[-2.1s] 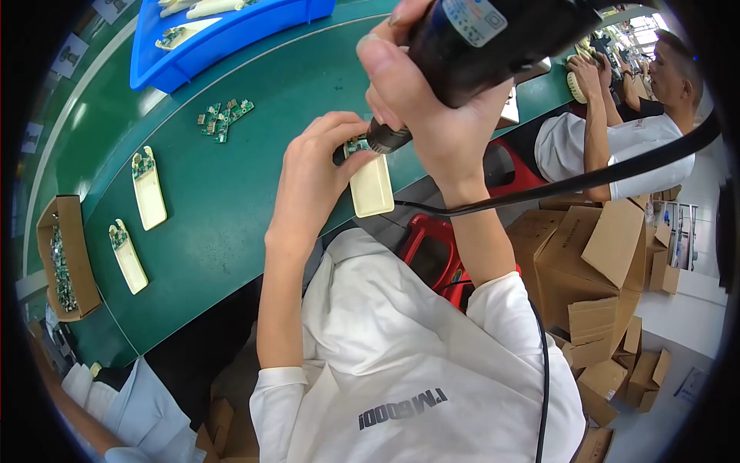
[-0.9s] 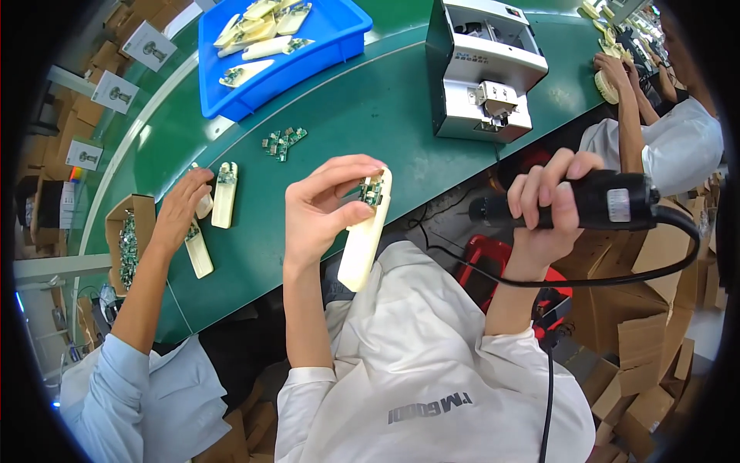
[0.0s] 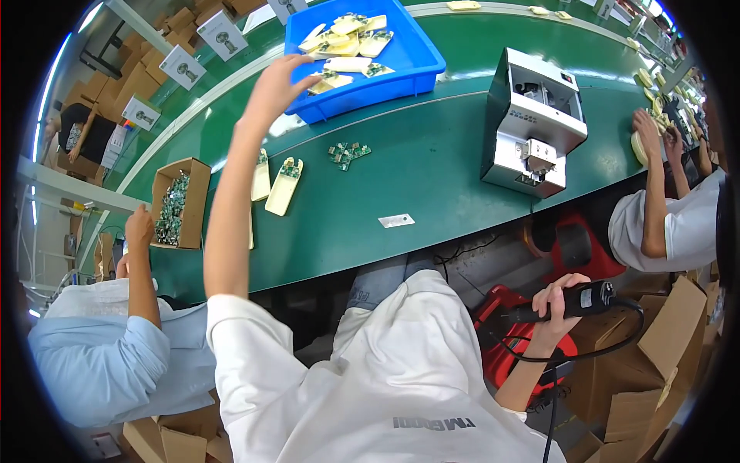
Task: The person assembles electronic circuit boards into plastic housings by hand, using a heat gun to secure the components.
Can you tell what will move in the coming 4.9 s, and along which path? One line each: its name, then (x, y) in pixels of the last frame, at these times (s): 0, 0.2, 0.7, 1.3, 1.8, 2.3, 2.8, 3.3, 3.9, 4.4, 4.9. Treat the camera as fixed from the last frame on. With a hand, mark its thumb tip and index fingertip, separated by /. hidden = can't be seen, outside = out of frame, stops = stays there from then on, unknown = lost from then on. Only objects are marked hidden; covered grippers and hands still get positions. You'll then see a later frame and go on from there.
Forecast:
black corded electric screwdriver: (563, 303) (565, 292) (590, 290) (620, 130) (603, 120) (542, 144) (516, 142) (513, 141) (506, 157) (520, 316) (532, 313)
cream plastic housing with circuit board: (283, 186) (283, 186) (291, 200) (453, 223) (451, 223) (450, 223) (448, 227) (448, 226) (446, 231) (358, 52) hidden
left hand: (313, 85)/(307, 73) (279, 184)/(292, 158) (286, 196)/(293, 177) (445, 213)/(449, 191) (449, 213)/(451, 193) (448, 213)/(449, 192) (449, 216)/(447, 196) (448, 214)/(452, 194) (448, 221)/(454, 200) (343, 44)/(331, 33) (301, 91)/(297, 71)
right hand: (554, 289)/(568, 284) (558, 276)/(570, 272) (583, 276)/(595, 271) (591, 94)/(607, 89) (574, 85)/(589, 83) (494, 135)/(512, 112) (462, 142)/(482, 120) (458, 137)/(476, 127) (457, 156)/(478, 146) (493, 307)/(514, 304) (496, 300)/(517, 296)

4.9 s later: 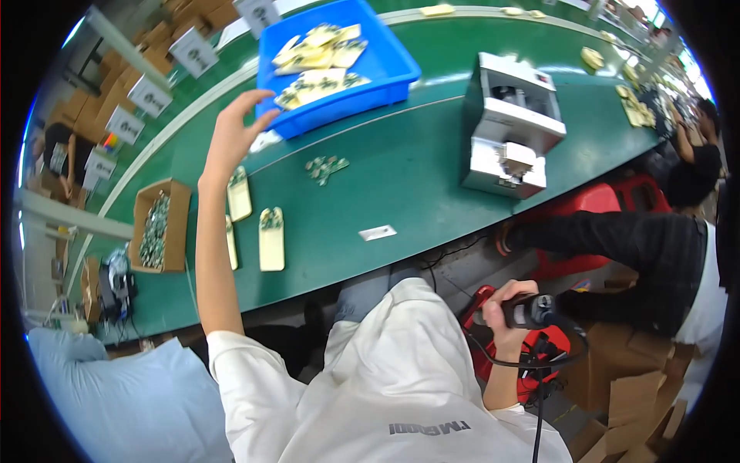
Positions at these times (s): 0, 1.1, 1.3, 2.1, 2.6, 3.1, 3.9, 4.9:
black corded electric screwdriver: (523, 311) (596, 121) (579, 125) (549, 163) (506, 159) (498, 153) (485, 157) (517, 288)
cream plastic housing with circuit board: (271, 240) (434, 238) (437, 236) (435, 235) (435, 239) (433, 240) (432, 241) hidden
left hand: (270, 109)/(265, 88) (423, 228)/(428, 204) (428, 228)/(431, 205) stops
right hand: (485, 302)/(505, 296) (562, 85)/(580, 83) (567, 120)/(584, 111) (504, 143)/(523, 128) (444, 160)/(463, 137) (440, 157)/(458, 139) (433, 167)/(455, 157) (495, 279)/(511, 272)

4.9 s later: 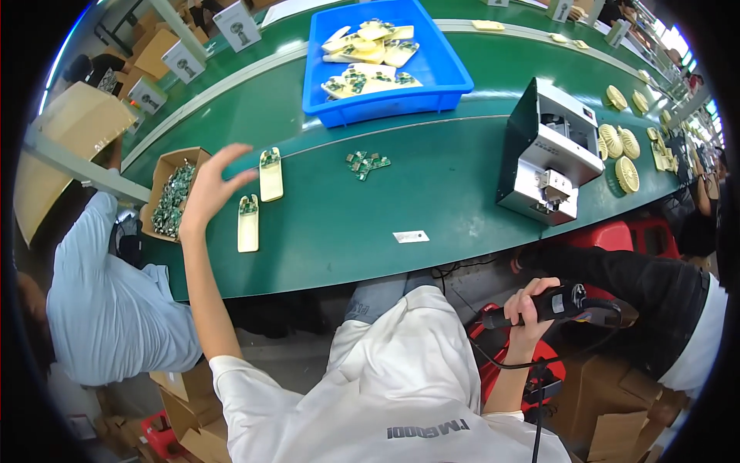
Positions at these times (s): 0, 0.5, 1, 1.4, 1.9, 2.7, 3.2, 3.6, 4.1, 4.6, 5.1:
black corded electric screwdriver: (541, 307) (567, 300) (651, 176) (625, 165) (612, 168) (582, 203) (534, 225) (537, 236) (528, 232) (627, 237) (564, 171)
cream plastic housing with circuit board: (247, 223) (256, 237) (475, 239) (472, 239) (470, 238) (469, 232) (482, 245) (476, 246) (474, 244) (466, 239) (461, 240)
left hand: (251, 170)/(247, 147) (251, 225)/(252, 203) (464, 228)/(467, 207) (463, 229)/(468, 209) (469, 229)/(471, 211) (466, 224)/(469, 203) (464, 233)/(473, 200) (467, 238)/(472, 215) (458, 236)/(479, 202) (454, 229)/(457, 205) (457, 229)/(457, 209)
right hand: (523, 295)/(537, 291) (544, 289)/(558, 286) (638, 147)/(647, 139) (604, 139)/(612, 136) (599, 142)/(607, 140) (540, 190)/(555, 180) (489, 241)/(506, 213) (487, 242)/(508, 223) (483, 237)/(505, 214) (596, 221)/(614, 196) (491, 163)/(522, 144)

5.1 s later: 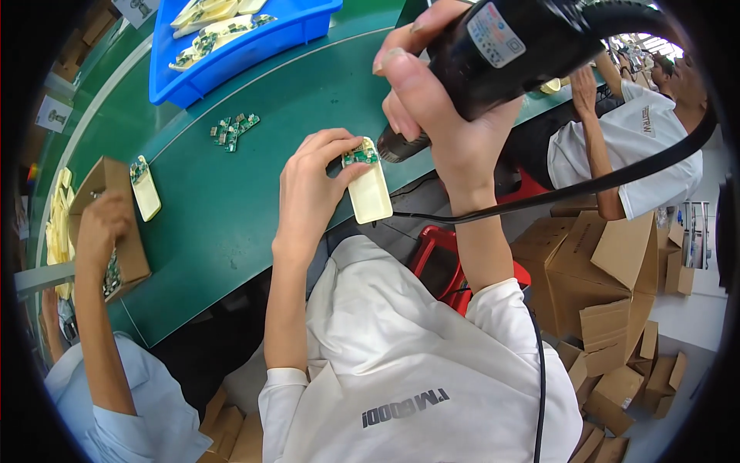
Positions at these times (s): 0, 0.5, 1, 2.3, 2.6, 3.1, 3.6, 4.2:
black corded electric screwdriver: (491, 64) (469, 84) (443, 135) (480, 49) (445, 52) (459, 96) (441, 125) (444, 123)
cream plastic housing with circuit board: (367, 182) (365, 183) (376, 193) (374, 174) (373, 176) (370, 180) (379, 177) (377, 175)
left hand: (361, 167)/(355, 143) (361, 168)/(352, 143) (362, 177)/(360, 140) (369, 158)/(360, 136) (373, 163)/(365, 138) (368, 165)/(353, 123) (366, 163)/(364, 125) (373, 167)/(365, 128)
right hand: (368, 76)/(412, 35) (398, 98)/(419, 63) (388, 169)/(397, 129) (367, 49)/(410, 2) (348, 64)/(384, 16) (402, 118)/(421, 76) (392, 159)/(397, 113) (390, 155)/(405, 118)

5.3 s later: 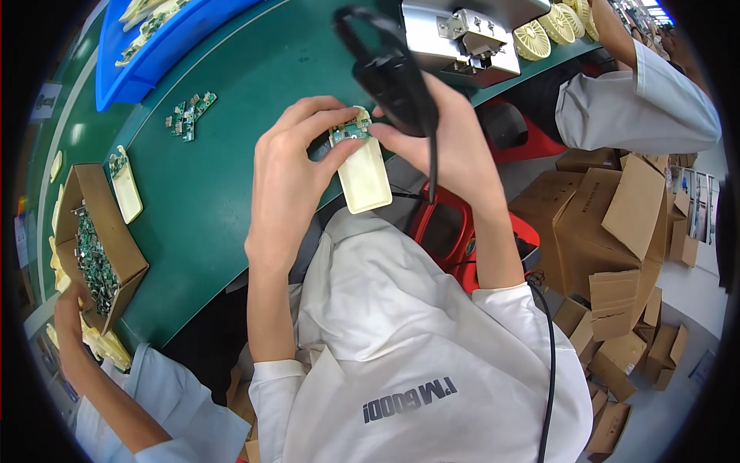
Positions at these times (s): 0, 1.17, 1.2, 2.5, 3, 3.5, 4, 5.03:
black corded electric screwdriver: (395, 87) (501, 21) (497, 19) (548, 200) (538, 163) (531, 170) (567, 175) outside
cream plastic housing with circuit board: (360, 162) (367, 158) (366, 158) (139, 40) hidden hidden hidden hidden
cream plastic housing with circuit board: (125, 184) (125, 184) (125, 184) (125, 184) (125, 184) (130, 184) (197, 168) (340, 152)
left hand: (352, 144)/(347, 114) (357, 143)/(347, 113) (357, 142)/(347, 113) (124, 37)/(111, 38) (122, 170)/(115, 147) (130, 168)/(121, 148) (194, 146)/(176, 104) (337, 134)/(325, 104)
right hand: (384, 129)/(392, 98) (401, 57)/(498, 4) (401, 59)/(496, 7) (513, 181)/(538, 160) (513, 139)/(532, 125) (500, 150)/(522, 136) (541, 149)/(562, 137) unknown

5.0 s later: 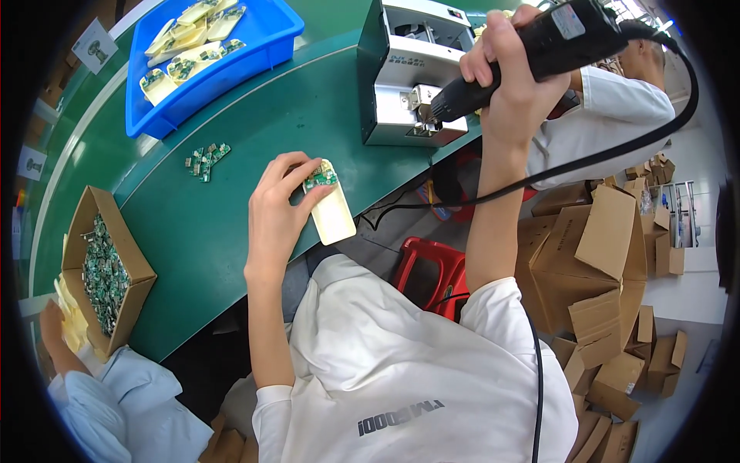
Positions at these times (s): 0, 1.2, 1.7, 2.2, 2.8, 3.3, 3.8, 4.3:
black corded electric screwdriver: (530, 56) (369, 93) (363, 91) (376, 93) (386, 130) (454, 158) (468, 149) (454, 131)
cream plastic housing with circuit board: (328, 203) (331, 203) (329, 203) (330, 205) (331, 208) (193, 74) hidden hidden
right hand: (506, 29)/(516, 22) (287, 122)/(309, 81) (287, 120)/(307, 84) (299, 116)/(323, 95) (302, 148)/(333, 122) (403, 142)/(433, 127) (426, 130)/(450, 111) (421, 109)/(438, 93)

